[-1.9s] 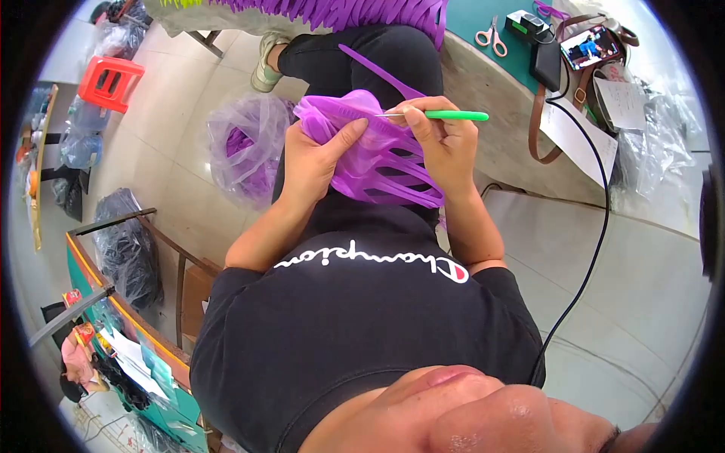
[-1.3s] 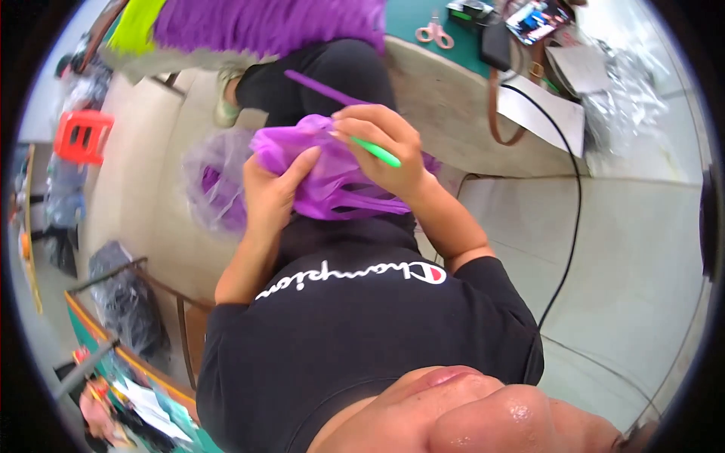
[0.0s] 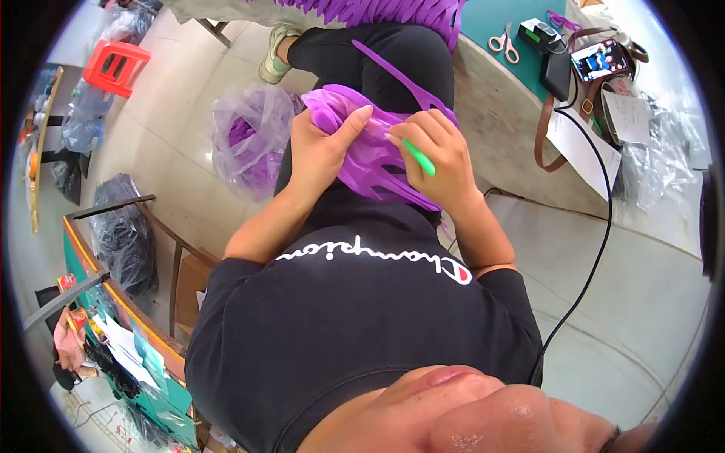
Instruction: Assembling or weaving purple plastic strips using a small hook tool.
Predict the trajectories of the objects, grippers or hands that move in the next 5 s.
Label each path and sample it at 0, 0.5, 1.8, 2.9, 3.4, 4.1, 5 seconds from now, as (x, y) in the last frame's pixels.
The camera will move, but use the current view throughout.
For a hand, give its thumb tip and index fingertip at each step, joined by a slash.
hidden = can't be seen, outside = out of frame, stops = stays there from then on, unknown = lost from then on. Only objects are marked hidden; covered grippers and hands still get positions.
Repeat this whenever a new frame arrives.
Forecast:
green-handled hook tool: (415, 154) (432, 143) (459, 142) (476, 103) (432, 169) (425, 139) (432, 143)
bundle of purple plastic strips: (369, 147) (388, 153) (377, 150) (386, 152) (369, 149) (380, 158) (387, 158)
left hand: (367, 109)/(367, 114) (373, 117)/(363, 70) (385, 135)/(337, 69) (367, 113)/(363, 110) (368, 111)/(367, 110) (371, 130)/(367, 111) (383, 133)/(379, 92)
right hand: (397, 138)/(399, 132) (388, 129)/(420, 132) (423, 132)/(411, 131) (439, 91)/(426, 98) (392, 144)/(394, 137) (383, 129)/(408, 130) (391, 134)/(420, 134)

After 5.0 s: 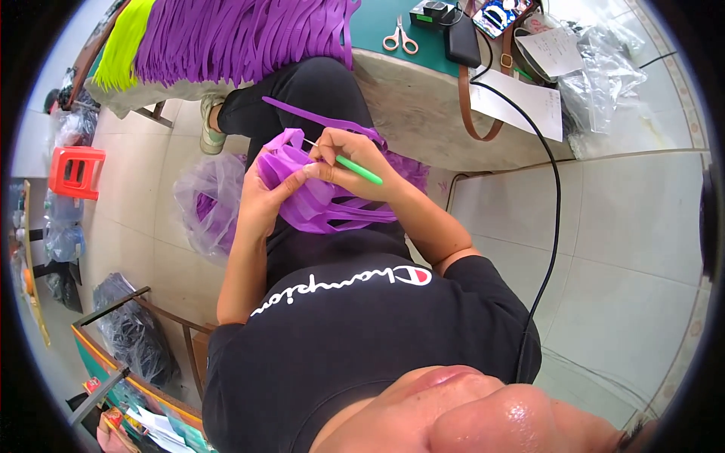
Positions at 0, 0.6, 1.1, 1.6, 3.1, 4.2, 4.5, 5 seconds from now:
green-handled hook tool: (351, 165) (393, 140) (379, 129) (356, 138) (359, 180) (375, 195) (382, 185) (368, 168)
left hand: (306, 174)/(292, 137) (267, 148)/(270, 145) (268, 147)/(275, 142) (317, 177)/(323, 177) (304, 166)/(304, 167) (317, 199)/(314, 177) (317, 188)/(309, 175) (296, 175)/(304, 177)
right hand: (311, 172)/(336, 162) (350, 143)/(381, 136) (335, 136)/(360, 125) (337, 137)/(332, 126) (327, 185)/(347, 179) (343, 209)/(365, 195) (349, 201)/(374, 191) (329, 182)/(349, 173)

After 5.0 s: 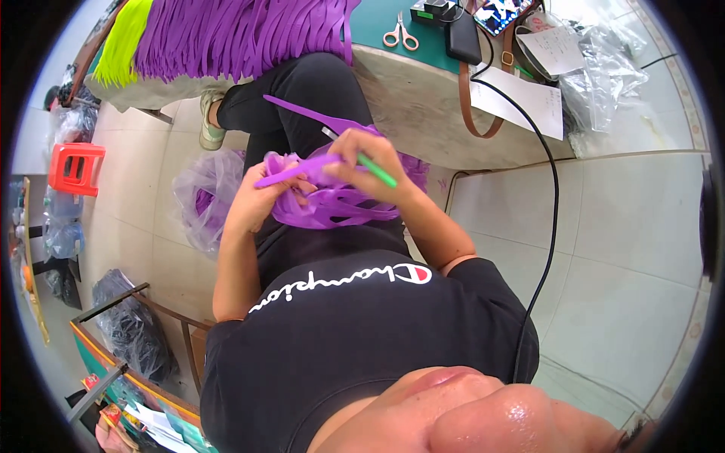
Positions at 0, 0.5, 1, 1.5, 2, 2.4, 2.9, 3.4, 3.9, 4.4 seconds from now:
green-handled hook tool: (367, 163) (326, 128) (360, 147) (339, 149) (366, 145) (366, 147) (385, 73) (356, 192) (373, 149) (424, 194)
bundle of purple plastic strips: (325, 197) (315, 184) (318, 183) (314, 190) (309, 186) (308, 187) (325, 179) (301, 185) (318, 186) (323, 185)
left hand: (295, 169)/(303, 172) (281, 200)/(276, 135) (278, 165)/(296, 143) (288, 164)/(298, 151) (300, 167)/(304, 152) (300, 166)/(304, 151) (315, 189)/(318, 184) (291, 161)/(292, 159) (293, 162)/(289, 155) (279, 171)/(268, 126)
right hand: (328, 177)/(348, 168) (299, 134)/(320, 121) (316, 155)/(345, 146) (311, 153)/(321, 138) (338, 147)/(326, 151) (335, 148)/(327, 152) (369, 74)/(357, 85) (316, 181)/(316, 175) (332, 142)/(336, 149) (417, 241)/(423, 205)

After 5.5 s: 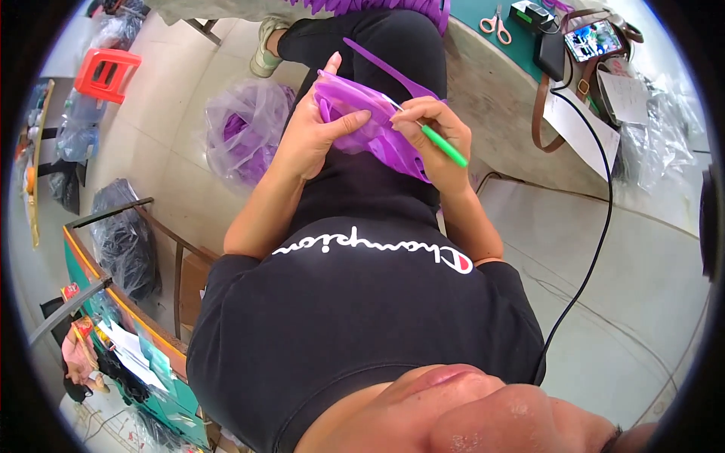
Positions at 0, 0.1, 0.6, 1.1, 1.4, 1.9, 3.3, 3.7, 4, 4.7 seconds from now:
green-handled hook tool: (437, 140) (449, 127) (449, 129) (468, 97) (486, 62) (420, 164) hidden (456, 119) (432, 141) (443, 126)
bundle of purple plastic strips: (369, 125) (370, 127) (370, 126) (383, 137) (393, 138) (358, 126) (387, 135) (374, 122) (366, 119) (365, 117)
left hand: (371, 116)/(336, 65) (372, 114)/(338, 60) (374, 118)/(335, 60) (377, 145)/(368, 77) (376, 142)/(377, 133) (364, 100)/(359, 99) (347, 111)/(338, 59) (367, 126)/(315, 54) (372, 126)/(317, 49) (372, 123)/(326, 52)
right hand: (409, 121)/(403, 116) (418, 117)/(407, 115) (421, 118)/(409, 119) (436, 83)/(429, 81) (470, 60)/(458, 66) (383, 137)/(387, 129) (534, 211)/(529, 181) (444, 91)/(414, 91) (406, 119)/(396, 119) (411, 117)/(400, 117)

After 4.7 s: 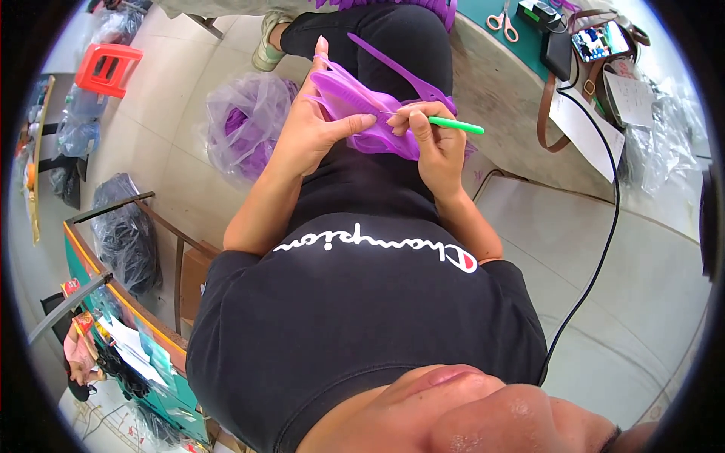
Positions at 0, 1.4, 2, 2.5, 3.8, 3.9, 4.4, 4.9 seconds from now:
green-handled hook tool: (447, 122) (406, 135) (481, 151) (441, 88) (501, 50) (488, 43) (417, 160) (401, 143)
bundle of purple plastic strips: (368, 113) (356, 119) (385, 127) (388, 126) (397, 136) stops
single purple plastic strap: hidden hidden hidden hidden (390, 139) (375, 126) (353, 96) (357, 97)
left hand: (376, 119)/(328, 47) (363, 96)/(350, 96) (366, 112)/(371, 77) (369, 144)/(349, 58) (355, 212)/(398, 165) (367, 156)/(377, 138) (353, 88)/(349, 84) (356, 93)/(348, 90)
right hand: (416, 114)/(403, 113) (384, 121)/(389, 121) (435, 152)/(465, 146) (423, 69)/(424, 69) (478, 35)/(468, 36) (474, 38)/(462, 43) (376, 131)/(379, 122) (378, 125)/(381, 120)

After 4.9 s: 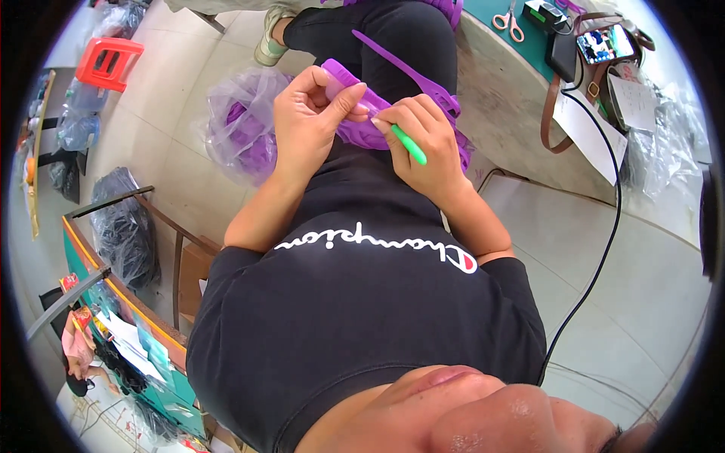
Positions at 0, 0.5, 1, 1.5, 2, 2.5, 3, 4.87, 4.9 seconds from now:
green-handled hook tool: (404, 140) (450, 115) (465, 136) (508, 151) (458, 93) (462, 181) hidden (426, 76) (430, 70)
single purple plastic strap: (360, 93) (376, 100) (400, 113) (415, 124) (405, 78) (413, 141) (413, 141) hidden hidden
bundle of purple plastic strips: hidden hidden hidden hidden hidden hidden (457, 124) (379, 94) (375, 96)
left hand: (360, 89)/(352, 85) (375, 98)/(364, 82) (395, 124)/(393, 103) (359, 105)/(362, 91) (263, 115)/(265, 103) (345, 98)/(351, 80) outside (338, 83)/(352, 62) (327, 79)/(341, 57)
right hand: (381, 122)/(384, 116) (396, 100)/(427, 105) (415, 109)/(446, 122) (455, 132)/(488, 137) (403, 61)/(427, 69) (451, 168)/(441, 167) (463, 110)/(449, 105) (373, 56)/(420, 50) (376, 52)/(421, 47)

